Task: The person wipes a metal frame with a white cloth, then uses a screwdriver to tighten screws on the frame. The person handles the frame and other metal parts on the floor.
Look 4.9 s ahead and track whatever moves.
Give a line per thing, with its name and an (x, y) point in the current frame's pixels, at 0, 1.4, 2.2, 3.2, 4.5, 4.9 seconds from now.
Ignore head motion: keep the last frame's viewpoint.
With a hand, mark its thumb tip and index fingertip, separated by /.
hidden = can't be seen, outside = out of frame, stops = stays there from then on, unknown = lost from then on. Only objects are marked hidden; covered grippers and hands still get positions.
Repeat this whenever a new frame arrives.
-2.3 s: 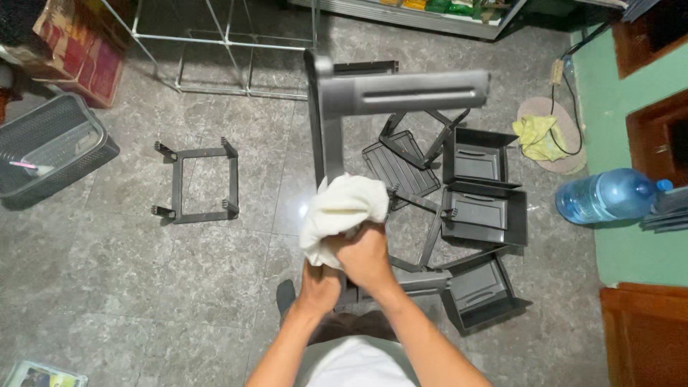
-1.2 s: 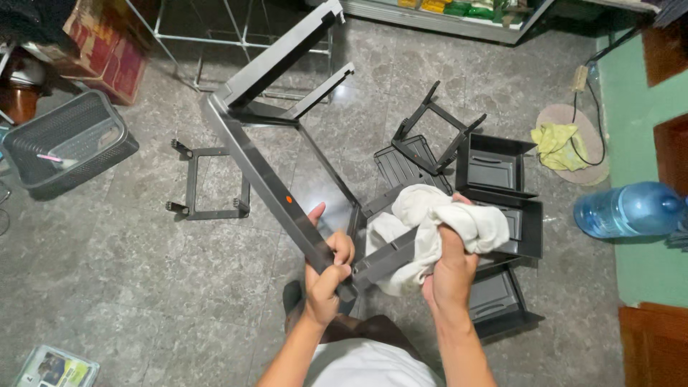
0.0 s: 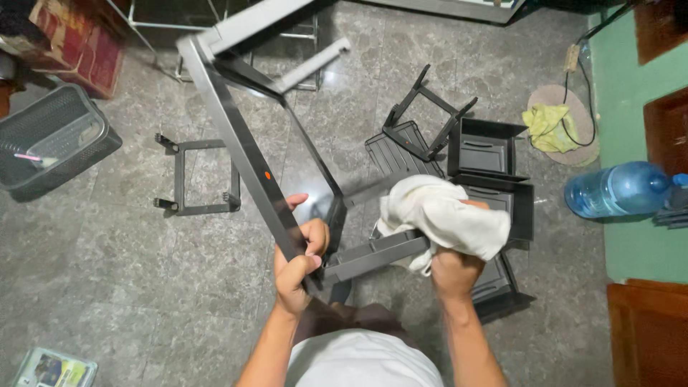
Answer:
large dark gray four-legged frame: (285, 172) (343, 196) (363, 189) (367, 184) (392, 176) (366, 171)
white cloth: (441, 218) (396, 192) (419, 277) (433, 287) (424, 342) (429, 335)
left hand: (313, 261)/(304, 194) (350, 214)/(339, 197) (342, 241)/(344, 213) (324, 280)/(343, 219) (288, 274)/(332, 225) (288, 245)/(337, 215)
right hand: (429, 225)/(438, 203) (443, 195)/(415, 181) (439, 341)/(411, 286) (458, 352)/(421, 320) (345, 287)/(329, 284) (347, 274)/(335, 314)

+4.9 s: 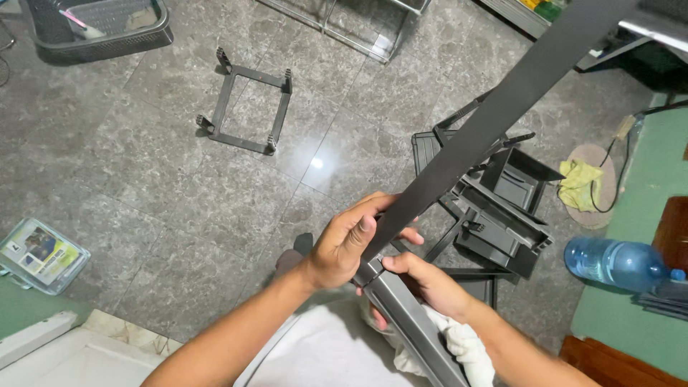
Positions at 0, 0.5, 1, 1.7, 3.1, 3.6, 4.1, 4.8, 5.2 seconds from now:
large dark gray four-legged frame: (457, 167) (500, 189) (503, 204) (495, 189) (335, 80) (309, 72) (243, 160) (270, 90) (261, 100)
white cloth: (457, 344) (460, 369) (455, 372) (457, 307) (383, 274) (326, 253) (417, 301) (366, 284) (364, 284)
left hand: (367, 219)/(409, 201) (389, 240)/(432, 227) (406, 258)/(435, 236) (396, 252)/(430, 229) (338, 124)/(336, 122) (337, 139)/(354, 145) (365, 209)/(379, 195) (377, 209)/(378, 195) (363, 215)/(353, 202)
right hand: (388, 259)/(362, 292) (398, 279)/(364, 322) (402, 280)/(360, 321) (419, 378)/(420, 358) (349, 215)/(367, 193) (380, 214)/(368, 212) (369, 229)/(359, 214) (403, 217)/(364, 226) (392, 218)/(357, 233)

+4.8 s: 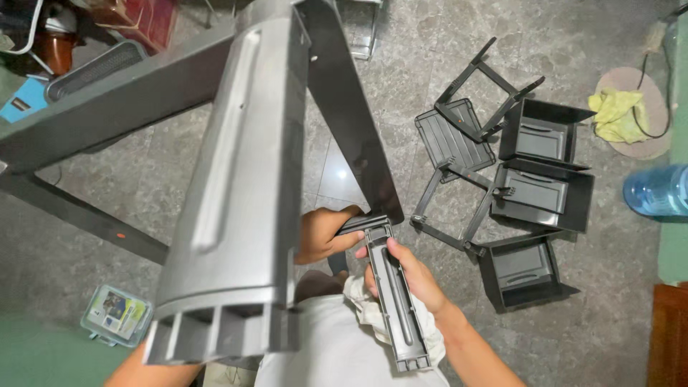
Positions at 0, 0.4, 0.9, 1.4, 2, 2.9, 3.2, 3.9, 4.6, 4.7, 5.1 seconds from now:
large dark gray four-legged frame: (242, 156) (239, 165) (259, 188) (258, 201) (264, 229) (317, 224) (324, 202) (331, 188) (324, 185) (328, 186) (333, 175)
white cloth: (371, 312) (371, 312) (424, 261) (415, 257) (413, 257) (362, 304) (356, 276) (357, 254) (363, 208) stops
left hand: (363, 239)/(364, 223) (354, 246)/(344, 234) (352, 250)/(340, 243) (349, 251)/(339, 242) (353, 256)/(345, 245) (358, 269)/(356, 260) (345, 245)/(345, 242) (349, 234)/(355, 244) (348, 226)/(362, 227) (350, 228)/(361, 225) (358, 223)/(368, 227)
right hand: (392, 239)/(359, 256) (384, 242)/(355, 263) (362, 260)/(377, 257) (357, 255)/(380, 256) (359, 258)/(376, 258) (367, 272)/(357, 277) (360, 260)/(354, 265) (369, 234)/(369, 243) (346, 237)/(358, 240) (345, 234)/(353, 235) (353, 235)/(360, 235)

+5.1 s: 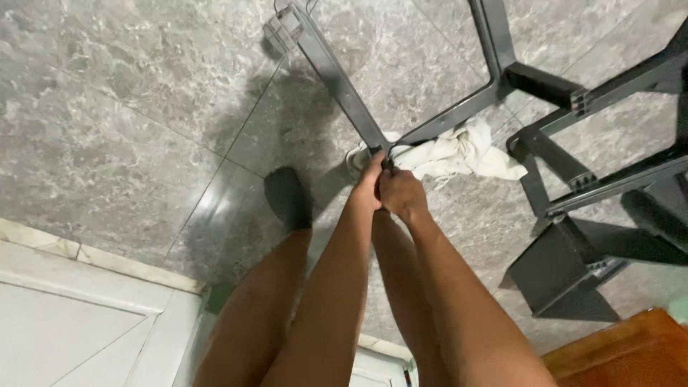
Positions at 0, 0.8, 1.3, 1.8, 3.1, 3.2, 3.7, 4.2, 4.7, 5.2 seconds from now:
large dark gray four-legged frame: (403, 48) (393, 67) (400, 65) (401, 40) (431, 137) (498, 170) hidden hidden hidden hidden
left hand: (383, 157)/(395, 171) (373, 172)/(386, 189) (382, 163)/(390, 182) (377, 149)/(392, 166) (391, 155)/(386, 179) (433, 228)/(408, 253) unknown
right hand: (381, 182)/(386, 184) (377, 191)/(379, 202) (375, 195)/(379, 199) (380, 179)/(379, 188) (413, 285)/(393, 274) outside/(434, 346) unknown

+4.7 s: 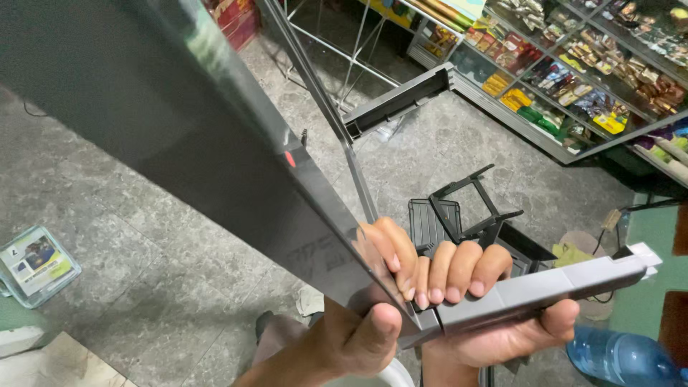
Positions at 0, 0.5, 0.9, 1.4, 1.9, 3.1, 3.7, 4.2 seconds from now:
large dark gray four-legged frame: (312, 188) (319, 177) (330, 161) (334, 175) (302, 193) (254, 223) (255, 236) (249, 229)
left hand: (389, 321)/(392, 268) (387, 303)/(390, 261) (401, 265)/(395, 223) (438, 191)/(417, 155) (420, 251)/(380, 201) (382, 267)/(387, 207) (385, 251)/(396, 231) (387, 237)/(396, 229)
right hand: (581, 318)/(476, 304) (576, 322)/(468, 297) (547, 282)/(485, 245) (485, 283)/(442, 255) (486, 322)/(431, 275) (449, 285)/(406, 276) (444, 289)/(403, 282) (438, 286)/(388, 284)

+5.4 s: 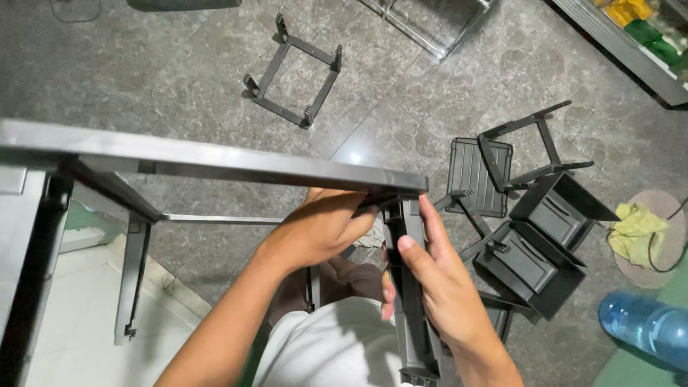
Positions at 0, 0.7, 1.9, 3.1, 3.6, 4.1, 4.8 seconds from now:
large dark gray four-legged frame: (237, 199) (222, 105) (105, 144) outside outside outside outside
left hand: (370, 216)/(375, 197) (351, 229)/(346, 219) (202, 205)/(215, 221) outside outside outside outside
right hand: (407, 243)/(418, 197) (409, 205)/(391, 182) (333, 234)/(300, 249) outside/(6, 50) outside outside outside

